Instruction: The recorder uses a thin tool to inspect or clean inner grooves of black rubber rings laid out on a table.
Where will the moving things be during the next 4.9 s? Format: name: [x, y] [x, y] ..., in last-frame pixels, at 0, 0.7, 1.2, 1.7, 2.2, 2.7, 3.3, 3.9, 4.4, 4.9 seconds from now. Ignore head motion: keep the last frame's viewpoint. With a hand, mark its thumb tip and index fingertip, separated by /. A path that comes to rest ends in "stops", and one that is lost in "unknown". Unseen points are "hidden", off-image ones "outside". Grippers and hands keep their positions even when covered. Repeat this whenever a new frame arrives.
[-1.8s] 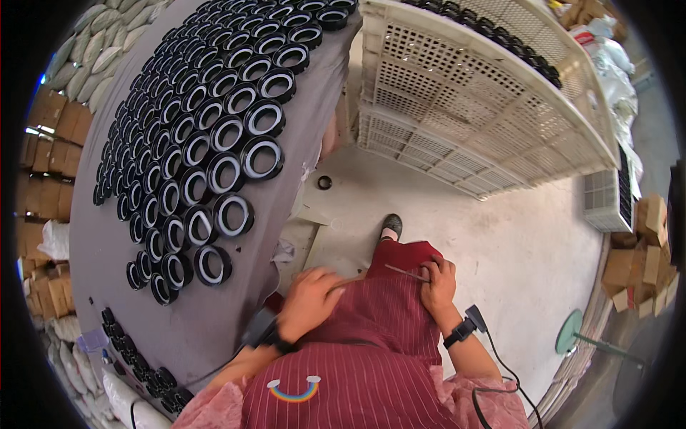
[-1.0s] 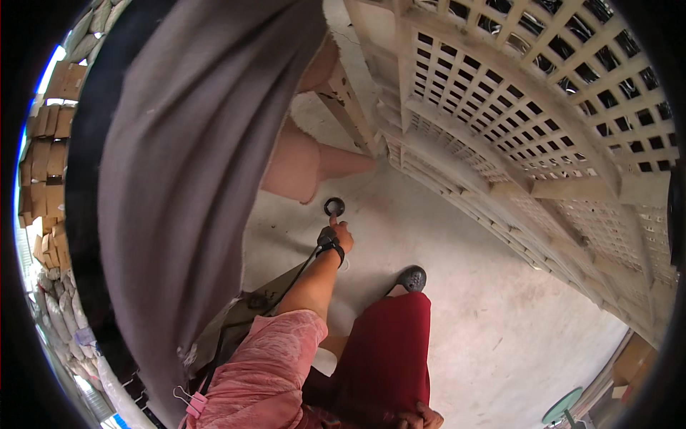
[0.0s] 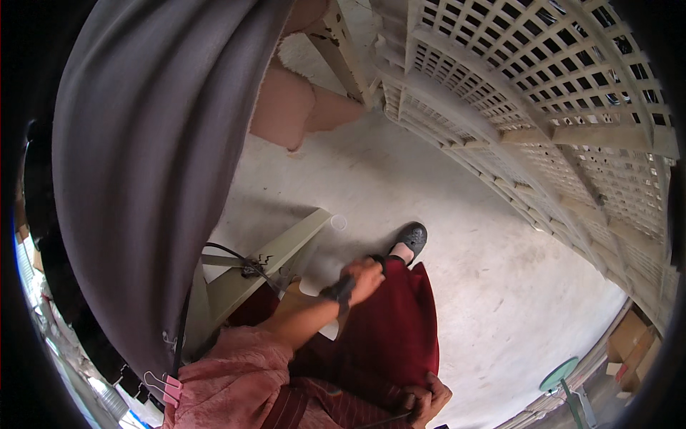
thin metal tool: hidden hidden hidden hidden [373, 412] [455, 394] [404, 388] [356, 377] [186, 411] [127, 344]
black ring: [376, 265] hidden hidden hidden hidden outside outside [152, 405] [160, 400] [145, 381]
white gasket ring: [339, 223] [339, 223] [339, 223] [337, 255] [333, 321] outside outside [325, 402] [194, 403] [166, 371]
left hand: [382, 276]/[375, 273] [336, 241]/[337, 240] [335, 231]/[330, 230] [338, 229]/[335, 229] [368, 294]/[371, 291] [333, 414]/[337, 410] [156, 420]/[154, 418] [182, 412]/[152, 388] [162, 397]/[155, 382] [157, 390]/[131, 374]
right hand: [411, 388]/[411, 386] [406, 398]/[408, 395] [401, 404]/[404, 398] [396, 401]/[398, 396] [402, 389]/[401, 384] [431, 389]/[425, 376] [187, 416]/[191, 406] [351, 389]/[352, 383] [205, 405]/[198, 394] [156, 367]/[157, 358]

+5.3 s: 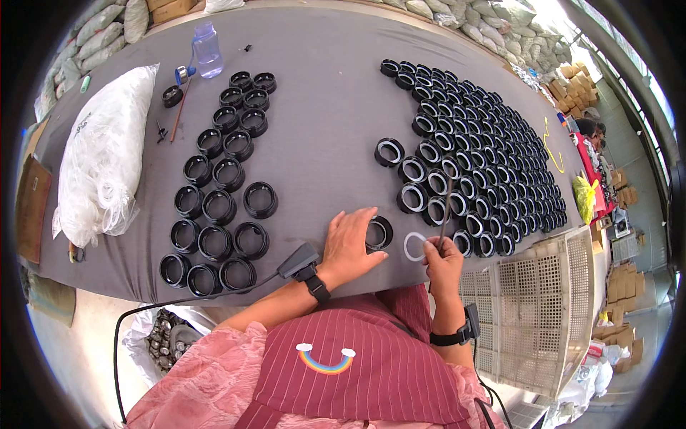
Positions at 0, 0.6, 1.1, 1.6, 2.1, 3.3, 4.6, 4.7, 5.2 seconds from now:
thin metal tool: [445, 212] [395, 193] [372, 195] [462, 230] [438, 239] [438, 226] [441, 250] [443, 251] [433, 252]
black ring: [376, 233] [377, 233] [378, 234] [383, 233] [384, 232] [381, 228] [267, 171] stops
white gasket ring: [416, 247] [378, 233] [377, 234] [380, 234] [380, 234] [381, 229] hidden hidden hidden
black ring with white gasket: [389, 152] [389, 152] [389, 152] [389, 152] [389, 152] [389, 152] [386, 191] [384, 201] [373, 245]
left hand: [380, 253]/[374, 208] [373, 253]/[368, 204] [379, 256]/[369, 204] [380, 255]/[372, 208] [376, 254]/[371, 210] [380, 254]/[370, 243] [379, 205]/[384, 167] [377, 217]/[383, 178] [363, 269]/[360, 252]
right hand: [424, 242]/[424, 241] [392, 225]/[393, 225] [387, 226]/[393, 222] [436, 226]/[420, 232] [398, 237]/[394, 238] [399, 236]/[402, 239] [421, 250]/[416, 250] [424, 250]/[418, 249] [390, 255]/[388, 253]

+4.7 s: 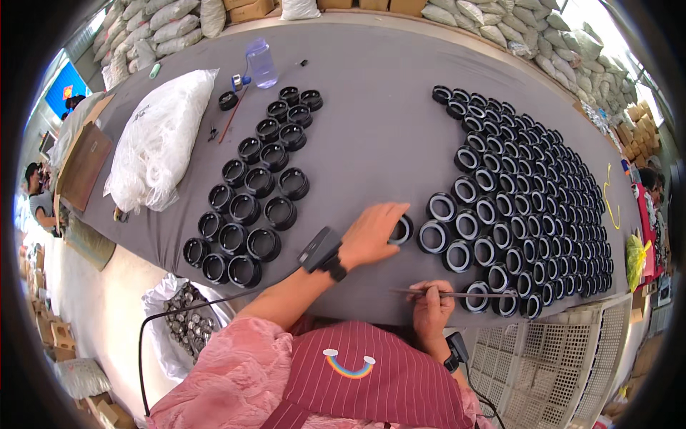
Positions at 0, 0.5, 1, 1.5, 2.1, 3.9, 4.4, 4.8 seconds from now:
thin metal tool: [452, 294] [437, 293] [426, 302] [444, 282] [443, 279] [433, 295] [448, 278] [446, 277]
black ring with white gasket: [399, 230] [374, 272] [373, 272] [372, 272] hidden [299, 154] stops
black ring with white gasket: [433, 236] [433, 236] [433, 236] [433, 236] [433, 236] [377, 282] [368, 204] [344, 171]
left hand: [394, 245]/[406, 205] [363, 293]/[363, 276] [367, 293]/[364, 279] [375, 291]/[372, 246] [321, 150]/[320, 134] [372, 303]/[371, 280] [368, 215]/[372, 187] [340, 140]/[343, 122]
right hand: [431, 288]/[426, 286] [390, 286]/[389, 283] [392, 274]/[395, 271] [426, 271]/[416, 272] [424, 275]/[419, 276] [392, 288]/[390, 287] [429, 276]/[420, 283] [425, 279]/[417, 284]

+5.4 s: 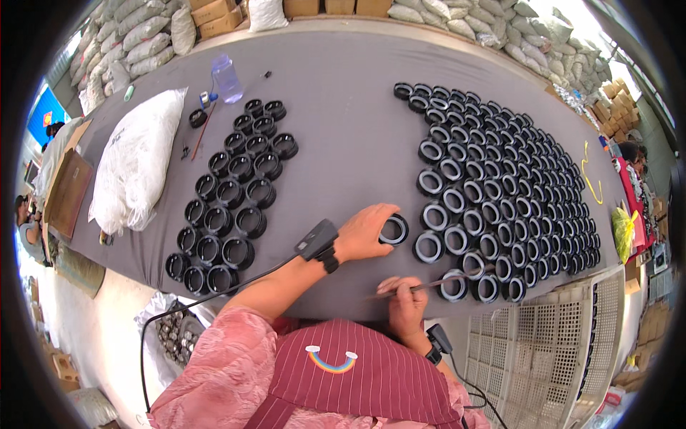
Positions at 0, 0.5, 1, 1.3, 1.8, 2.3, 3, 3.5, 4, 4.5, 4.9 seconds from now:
thin metal tool: [427, 285] [420, 295] [432, 286] [417, 316] [420, 278] [436, 280] [430, 282] [436, 287] [421, 301] [425, 290] [431, 294]
black ring with white gasket: [392, 228] [356, 281] [357, 282] [354, 283] [353, 281] [360, 197] [292, 126] stops
black ring with white gasket: [431, 182] [431, 182] [431, 182] [431, 182] [431, 182] [431, 182] [431, 182] [402, 206] [353, 280] stops
left hand: [391, 246]/[397, 207] [353, 304]/[351, 283] [354, 304]/[345, 290] [354, 302]/[354, 280] [345, 301]/[344, 260] [362, 214]/[363, 181] [374, 165]/[377, 134] [397, 222]/[404, 186] [349, 304]/[351, 277] [350, 302]/[343, 292] [353, 301]/[344, 292]
right hand: [403, 284]/[395, 287] [380, 288]/[375, 289] [384, 287]/[384, 288] [372, 283]/[375, 281] [383, 281]/[375, 285] [404, 284]/[398, 292] [395, 291]/[388, 296] [398, 291]/[391, 295] [380, 293]/[377, 290] [378, 290]/[378, 292] [390, 285]/[387, 287]

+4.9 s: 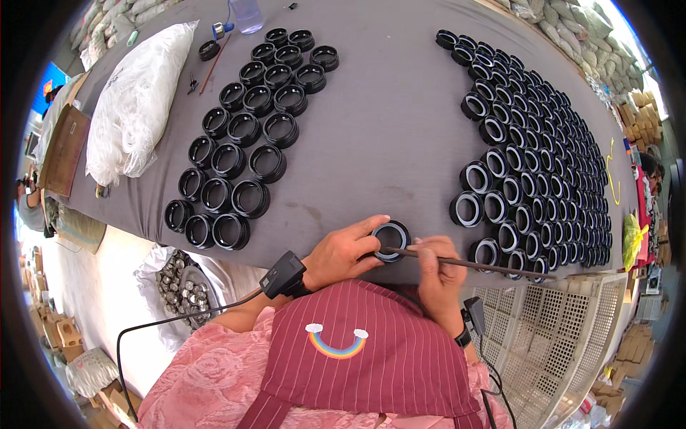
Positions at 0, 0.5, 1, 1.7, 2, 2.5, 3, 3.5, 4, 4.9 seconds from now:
thin metal tool: [467, 264] [467, 248] [457, 282] [473, 252] [465, 245] [458, 250] [471, 245] [486, 300] [487, 301] [453, 272]
black ring with white gasket: [390, 240] [390, 240] [389, 242] [399, 221] [393, 86] [354, 59] [321, 40] stops
black ring with white gasket: [466, 209] [466, 209] [466, 209] [466, 209] [466, 209] [466, 209] [466, 209] [468, 208] [438, 226] [388, 248]
left hand: [378, 261]/[370, 250] [378, 260]/[372, 249] [378, 265]/[372, 252] [396, 236]/[396, 193] [388, 106]/[392, 79] [339, 54]/[346, 36] [412, 99]/[411, 73] [457, 228]/[470, 195] [428, 237]/[438, 208] [376, 271]/[367, 257]
right hand: [424, 248]/[420, 250] [408, 249]/[412, 251] [405, 242]/[407, 242] [453, 246]/[440, 252] [439, 245]/[430, 251] [437, 251]/[428, 255] [431, 246]/[420, 250] [466, 289]/[457, 285] [465, 280]/[465, 272] [402, 266]/[403, 263]

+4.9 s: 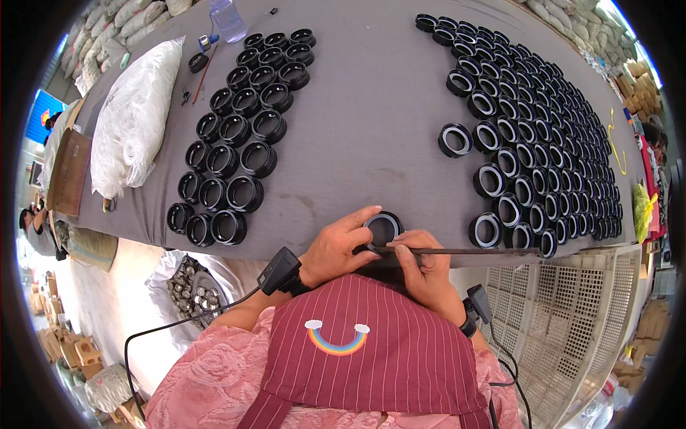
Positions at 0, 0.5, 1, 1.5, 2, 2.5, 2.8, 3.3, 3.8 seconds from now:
thin metal tool: [452, 251] [441, 290] [478, 247] [466, 241] [466, 242] [486, 263] [475, 262] [467, 238] [454, 252]
black ring with white gasket: [382, 231] [380, 233] [371, 220] [347, 103] [333, 38] stops
black ring with white gasket: [454, 139] [454, 139] [454, 139] [454, 139] [454, 139] [440, 182] [407, 212] [399, 212] [396, 209]
left hand: [374, 257]/[364, 242] [375, 256]/[365, 242] [375, 238]/[369, 201] [380, 107]/[394, 84] [367, 61]/[366, 41] [425, 205]/[441, 161] [394, 244]/[402, 197] [387, 236]/[385, 225] [387, 235]/[384, 222]
right hand: [398, 248]/[399, 245] [400, 238]/[400, 235] [443, 240]/[431, 239] [428, 242]/[422, 242] [425, 243]/[419, 244] [443, 245]/[439, 241] [430, 238]/[424, 231] [416, 230]/[415, 228] [404, 222]/[404, 219]

